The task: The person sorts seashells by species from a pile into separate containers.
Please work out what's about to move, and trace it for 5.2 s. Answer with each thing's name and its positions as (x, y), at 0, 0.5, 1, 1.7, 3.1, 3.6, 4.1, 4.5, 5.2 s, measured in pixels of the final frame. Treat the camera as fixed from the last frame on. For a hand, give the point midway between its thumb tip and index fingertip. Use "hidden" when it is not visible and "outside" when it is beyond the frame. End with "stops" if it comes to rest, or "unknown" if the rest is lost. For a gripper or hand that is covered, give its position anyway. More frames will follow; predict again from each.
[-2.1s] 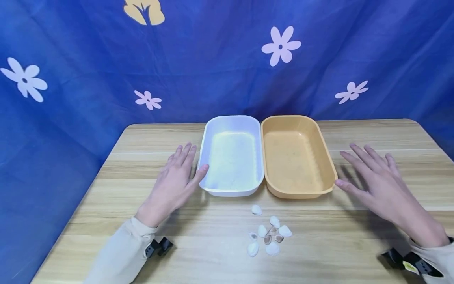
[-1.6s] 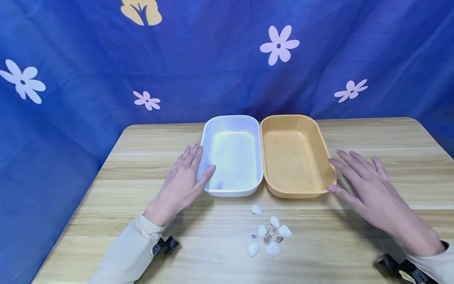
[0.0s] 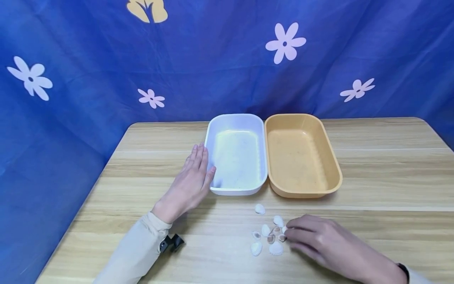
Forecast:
pinkish-white round seashell: (276, 248) (276, 248) (276, 248) (276, 248) (268, 259) (265, 250) (257, 215) (247, 197) (229, 178)
right hand: (274, 242) (272, 254) (274, 244) (269, 250) (260, 260) (254, 254) (245, 217) (235, 199) (217, 178)

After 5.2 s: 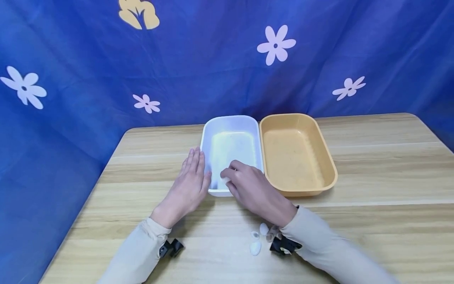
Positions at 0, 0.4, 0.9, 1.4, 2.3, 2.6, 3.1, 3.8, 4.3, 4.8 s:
right hand: (213, 180) (209, 177) (210, 176) (213, 173) (215, 152) (222, 160) (221, 226) (247, 253) (244, 259) (245, 259)

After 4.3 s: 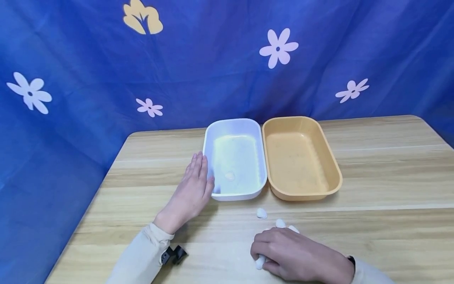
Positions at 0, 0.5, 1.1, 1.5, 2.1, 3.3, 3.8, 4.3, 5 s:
white oval seashell: (260, 262) (257, 260) (255, 253) (251, 213) (243, 168) hidden hidden (238, 168) (238, 168)
right hand: (248, 265) (249, 264) (244, 256) (238, 215) (229, 170) (223, 166) (221, 149) (240, 196) (249, 221)

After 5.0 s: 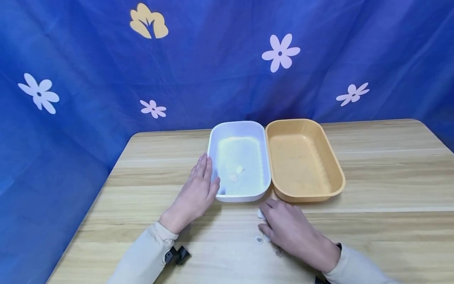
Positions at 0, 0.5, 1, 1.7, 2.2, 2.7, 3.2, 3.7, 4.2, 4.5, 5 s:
white ribbed seashell: (261, 214) (262, 216) (262, 219) (257, 219) (238, 208) (241, 177) (240, 179) (240, 178) stops
right hand: (250, 222) (250, 219) (252, 222) (243, 221) (224, 209) (227, 179) (227, 179) (225, 179) (228, 178) (231, 176) (240, 171)

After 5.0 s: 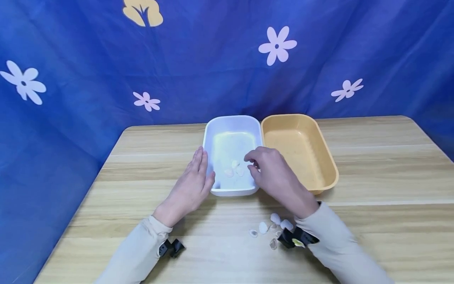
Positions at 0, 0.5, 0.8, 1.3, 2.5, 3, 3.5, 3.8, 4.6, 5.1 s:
white fan-shaped seashell: (287, 226) (287, 226) (287, 226) (287, 225) (287, 219) (287, 216) (262, 214) (242, 199) hidden hidden
right hand: (236, 165) (270, 202) (275, 220) (274, 225) (271, 225) (269, 219) (245, 215) (227, 200) (217, 162) (215, 170)

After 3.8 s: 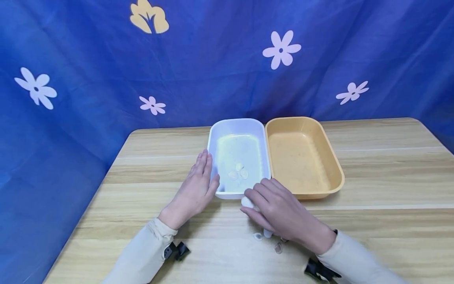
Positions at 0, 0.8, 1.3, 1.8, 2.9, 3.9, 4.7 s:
white fan-shaped seashell: (248, 203) hidden hidden hidden (227, 189) stops
right hand: (232, 203) (222, 165) (220, 173) (227, 172) (268, 222) (267, 220) (266, 224)

